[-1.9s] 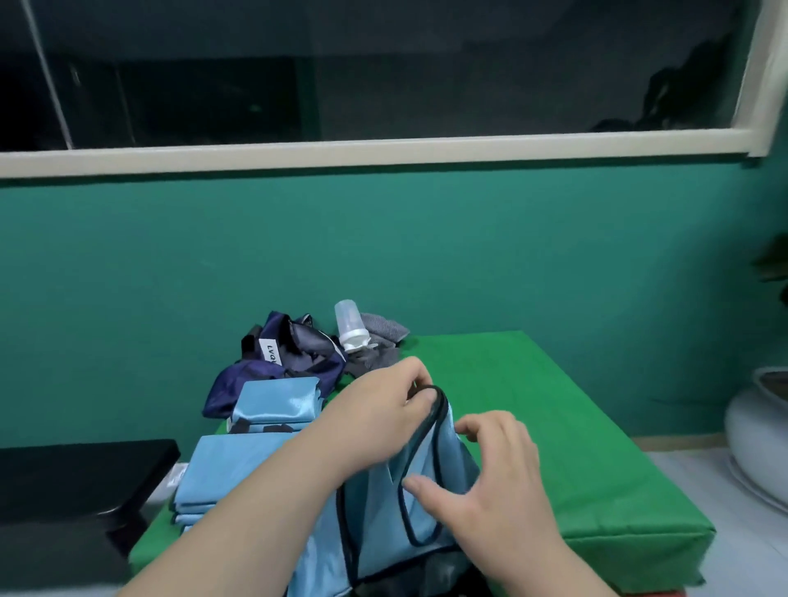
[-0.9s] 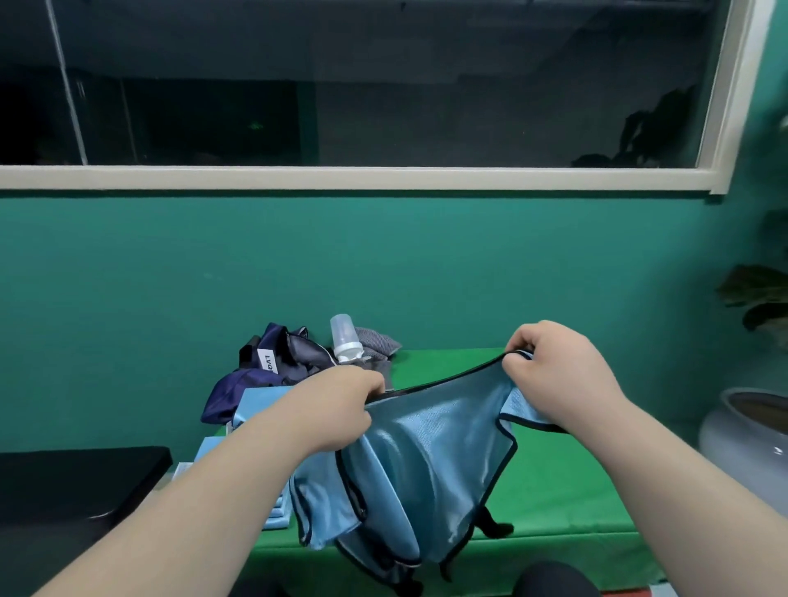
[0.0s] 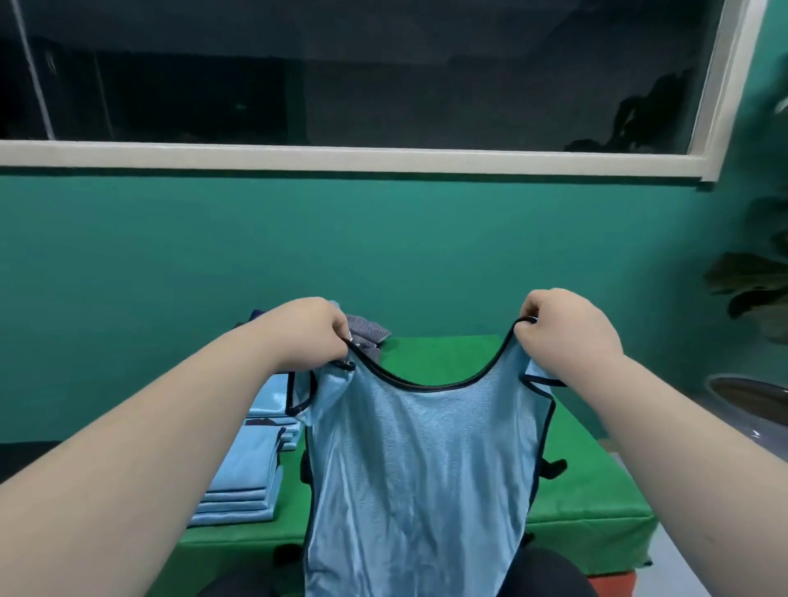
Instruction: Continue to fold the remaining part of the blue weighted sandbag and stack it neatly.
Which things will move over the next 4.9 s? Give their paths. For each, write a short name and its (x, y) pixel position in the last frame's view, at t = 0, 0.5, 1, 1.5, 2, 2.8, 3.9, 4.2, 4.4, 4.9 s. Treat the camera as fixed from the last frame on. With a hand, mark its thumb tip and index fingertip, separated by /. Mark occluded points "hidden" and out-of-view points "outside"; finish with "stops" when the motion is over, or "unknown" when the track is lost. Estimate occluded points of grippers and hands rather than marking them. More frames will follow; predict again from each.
light blue vest with black trim: (421, 499) (416, 417) (408, 416) (411, 455) (415, 459) (415, 459) (412, 460) (413, 461) (412, 460) (406, 456)
left hand: (336, 347)/(345, 352) (355, 301)/(351, 306) (368, 327)/(367, 329) (392, 373)/(390, 364) (386, 477)/(391, 474) outside/(373, 552) outside/(371, 550) (409, 581)/(397, 541) (396, 554)/(398, 548) (375, 512)/(386, 506)
right hand: (530, 321)/(526, 325) (471, 288)/(469, 292) (443, 320)/(442, 321) (428, 373)/(429, 367) (424, 481)/(420, 474) (411, 595)/(408, 544) (432, 564)/(427, 544) (433, 547)/(429, 535) (435, 543)/(430, 536) (444, 508)/(439, 502)

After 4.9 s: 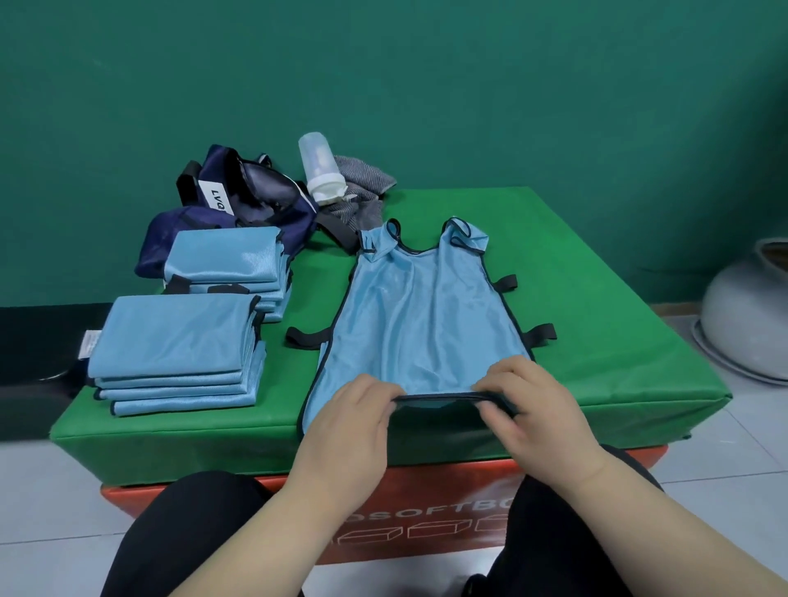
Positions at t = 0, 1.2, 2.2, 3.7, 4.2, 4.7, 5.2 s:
light blue vest with black trim: (425, 332) (470, 334) (485, 226) (517, 352) (492, 335) (475, 331) (474, 314)
left hand: (388, 404)/(401, 395) outside/(211, 39) outside (346, 327)/(353, 332) (369, 251)/(376, 248) (383, 239)/(382, 236) (400, 315)/(405, 319)
right hand: (481, 400)/(473, 392) outside outside (736, 327)/(733, 315) (604, 260)/(609, 265) (549, 253)/(551, 251) (475, 312)/(467, 309)

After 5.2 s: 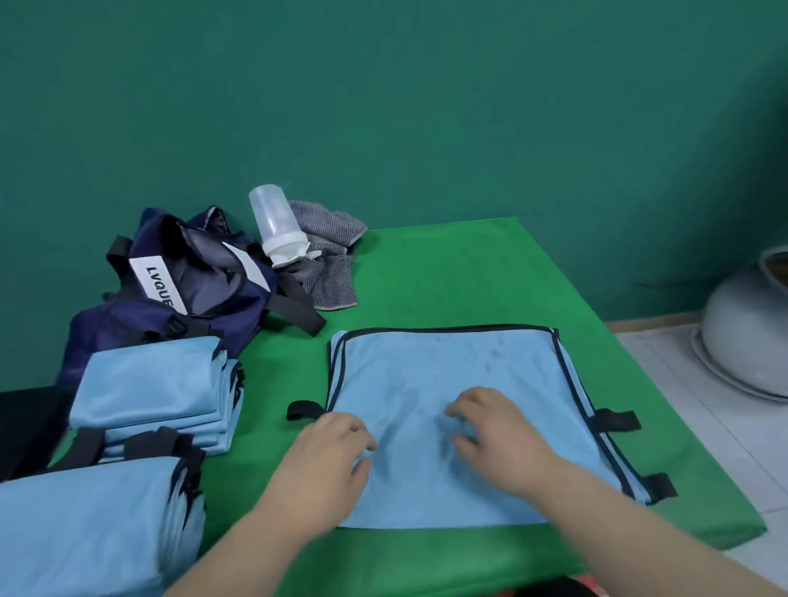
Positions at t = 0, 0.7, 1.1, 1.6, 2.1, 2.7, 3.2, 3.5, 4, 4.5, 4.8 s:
light blue vest with black trim: (458, 418) (458, 418) (458, 418) (458, 418) (458, 422) (458, 434) (463, 514) (453, 493) (446, 459) stops
left hand: (365, 454)/(374, 451) (355, 543)/(350, 476) (350, 555)/(350, 476) (356, 547)/(355, 486) (316, 509)/(324, 505) (297, 489)/(313, 490) (271, 561)/(293, 535) (283, 484)/(298, 466) (368, 479)/(370, 455) (351, 478)/(348, 421) (346, 483)/(342, 433)
right hand: (458, 433)/(449, 417) (401, 532)/(405, 475) (490, 508)/(497, 445) (586, 515)/(586, 462) (637, 504)/(625, 488) (655, 492)/(651, 489) (701, 523)/(693, 526) (629, 442)/(624, 449) (519, 453)/(518, 427) (568, 441)/(560, 399) (575, 444)/(558, 402)

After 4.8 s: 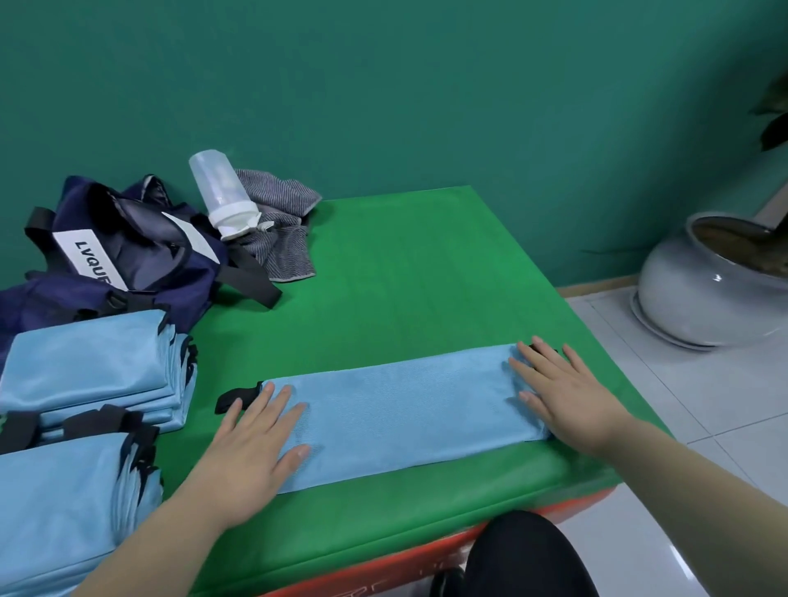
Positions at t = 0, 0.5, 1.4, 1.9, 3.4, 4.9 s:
light blue vest with black trim: (404, 415) (404, 415) (404, 422) (428, 449) (362, 446) (359, 363)
left hand: (307, 443)/(303, 399) (216, 546)/(247, 486) (184, 548)/(215, 526) (269, 574)/(257, 466) (134, 331)/(100, 232) (303, 303)/(299, 283)
right hand: (523, 390)/(509, 355) (340, 493)/(329, 463) (273, 484)/(277, 478) (331, 529)/(332, 528) (463, 287)/(478, 238) (378, 272)/(386, 256)

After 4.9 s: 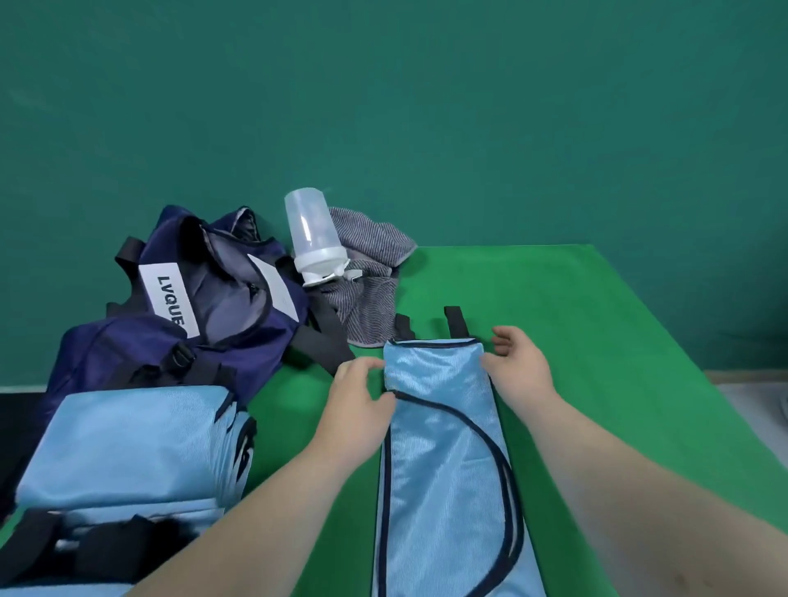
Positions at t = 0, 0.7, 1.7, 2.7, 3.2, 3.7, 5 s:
light blue vest with black trim: (446, 474) (454, 517) (455, 514) (454, 509) (455, 512) (454, 518) (446, 557)
left hand: (388, 389)/(387, 363) outside outside outside outside outside outside
right hand: (483, 355)/(493, 332) outside outside outside outside outside outside

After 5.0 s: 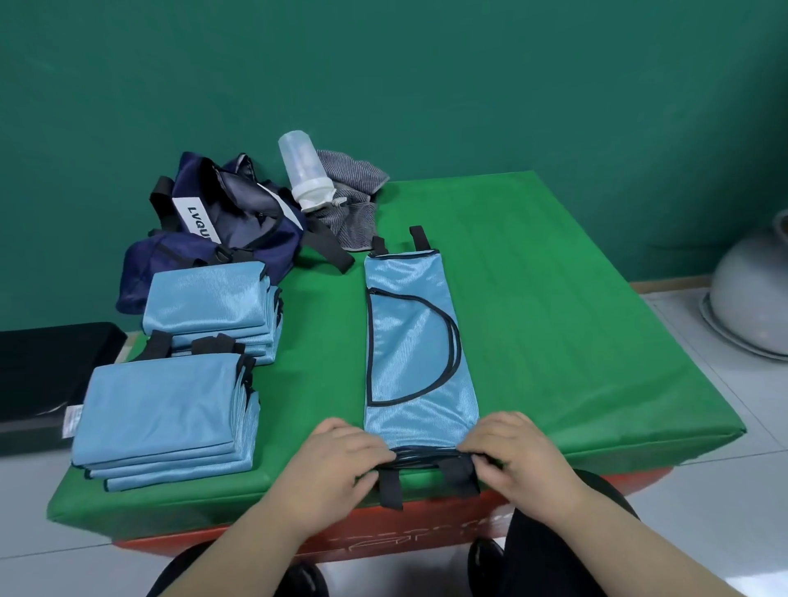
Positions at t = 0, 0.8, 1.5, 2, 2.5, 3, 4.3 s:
light blue vest with black trim: (416, 351) (420, 390) (421, 369) (416, 336) (416, 336) (416, 336) (424, 403)
left hand: (381, 482)/(397, 462) (388, 464)/(392, 439) (381, 340)/(379, 332) (360, 281)/(363, 267) (412, 340)/(410, 292) (413, 350)/(406, 282) (395, 480)/(402, 441)
right hand: (473, 457)/(459, 448) (491, 451)/(492, 433) (465, 333)/(461, 327) (462, 275)/(459, 269) (418, 332)/(411, 297) (420, 330)/(416, 283) (483, 468)/(471, 445)

